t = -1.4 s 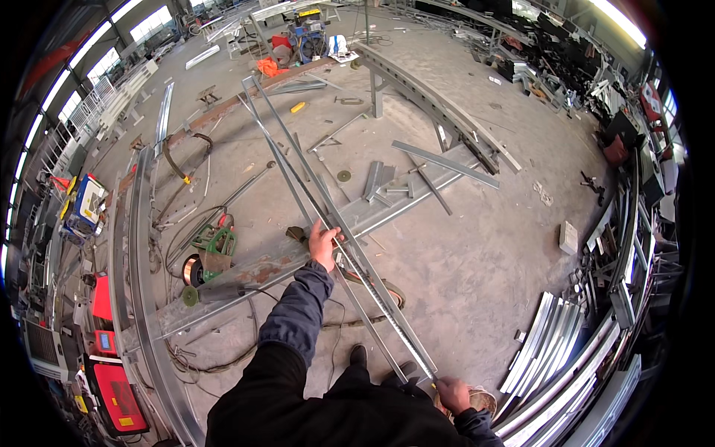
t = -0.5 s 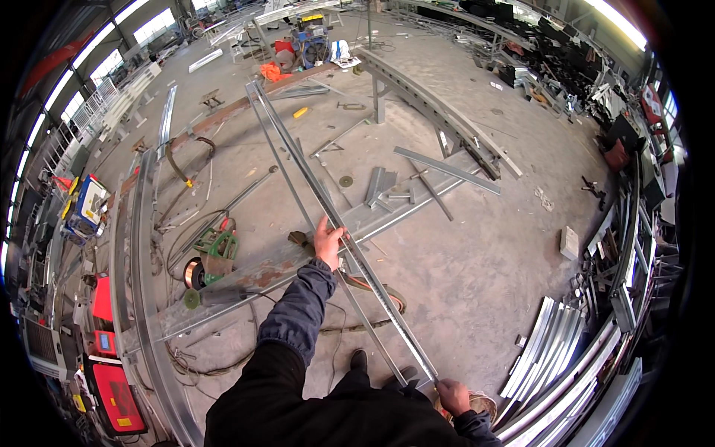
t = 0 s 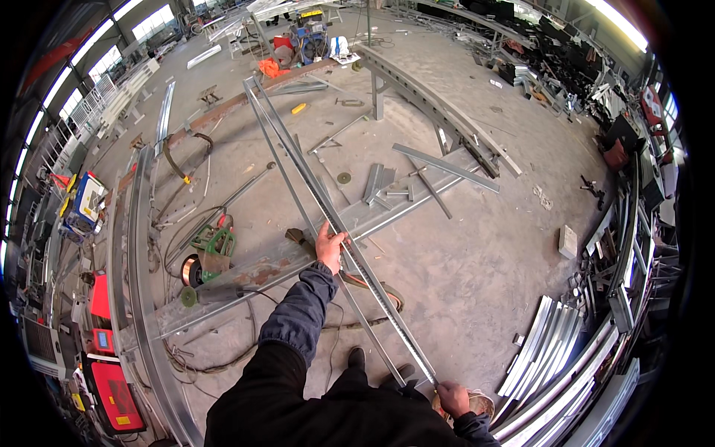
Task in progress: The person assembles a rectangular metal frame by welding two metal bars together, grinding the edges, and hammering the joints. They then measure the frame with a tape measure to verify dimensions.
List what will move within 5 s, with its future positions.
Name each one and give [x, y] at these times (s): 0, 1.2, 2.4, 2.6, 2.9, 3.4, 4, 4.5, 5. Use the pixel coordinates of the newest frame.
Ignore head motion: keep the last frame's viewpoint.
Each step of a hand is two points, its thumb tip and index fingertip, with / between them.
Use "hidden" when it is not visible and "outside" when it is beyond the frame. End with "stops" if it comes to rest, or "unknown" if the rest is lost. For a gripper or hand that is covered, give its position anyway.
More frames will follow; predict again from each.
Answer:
rectangular metal frame: [327, 219] [327, 221] [327, 223] [328, 224] [327, 224] [338, 259] [356, 271] stops
tape measure: [439, 389] [439, 390] [439, 390] [439, 391] [439, 390] [435, 394] [440, 374] stops
left hand: [343, 234]/[329, 220] [343, 238]/[329, 225] [342, 242]/[327, 229] [343, 243]/[329, 230] [342, 243]/[328, 231] [340, 269]/[330, 258] [382, 366]/[378, 345] stops

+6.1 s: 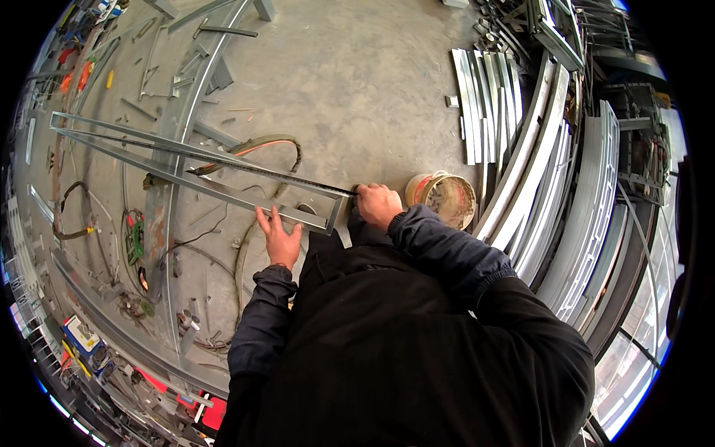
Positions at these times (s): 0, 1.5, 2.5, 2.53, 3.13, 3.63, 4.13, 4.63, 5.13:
rectangular metal frame: [190, 165] [188, 164] [160, 160] [160, 160] [160, 160] [160, 160] [160, 160] [158, 155] [162, 150]
tape measure: [360, 193] [358, 193] [355, 198] [353, 197] [346, 190] [356, 191] [356, 220] [172, 207] hidden
left hand: [298, 226]/[272, 206] [298, 225]/[273, 206] [249, 174]/[259, 169] [245, 166]/[256, 162] [314, 188]/[320, 188] [282, 237]/[297, 240] [251, 246]/[257, 229] [170, 207]/[159, 206] [156, 172]/[155, 182]
right hand: [363, 198]/[365, 196] [363, 196]/[365, 195] [345, 212]/[347, 199] [341, 212]/[344, 199] [331, 208]/[341, 175] [327, 210]/[350, 178] [312, 209]/[318, 189] [224, 195]/[222, 177] [309, 202]/[312, 187]

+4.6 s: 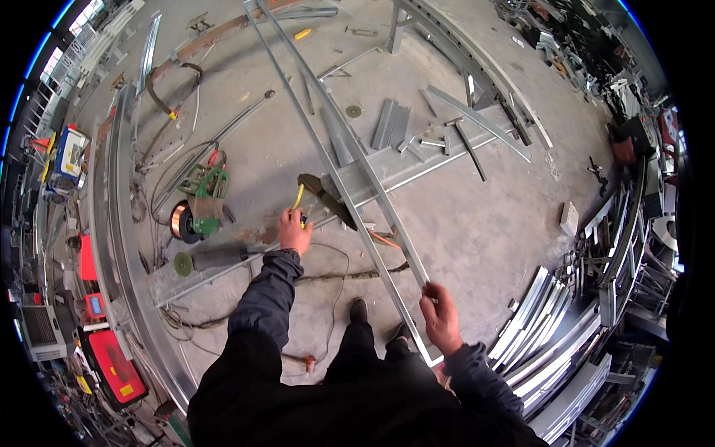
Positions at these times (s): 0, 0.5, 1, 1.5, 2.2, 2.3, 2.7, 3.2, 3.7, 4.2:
rectangular metal frame: [350, 179] [343, 171] [348, 179] [346, 182] [346, 182] [346, 182] [346, 182] [339, 216] [334, 213] [340, 218]
welding torch with olive sleeve: [314, 187] [314, 187] [301, 180] [348, 253] [512, 319] [548, 344] [575, 360] [524, 358] [502, 366] [489, 367]
left hand: [309, 224]/[300, 211] [308, 172]/[294, 174] [299, 187]/[282, 173] [355, 328]/[348, 324] [405, 401]/[414, 380] [422, 398]/[434, 378] [440, 347]/[435, 358] [418, 338]/[423, 344] [413, 337]/[418, 338] [418, 339]/[426, 338]
right hand: [423, 301]/[428, 286] [452, 343]/[457, 334] [450, 355]/[452, 349] [354, 208]/[318, 226] [553, 316]/[541, 300] [570, 335]/[559, 321] [580, 364]/[587, 344] [528, 360]/[516, 353] [505, 366]/[492, 366] [492, 363]/[481, 367]

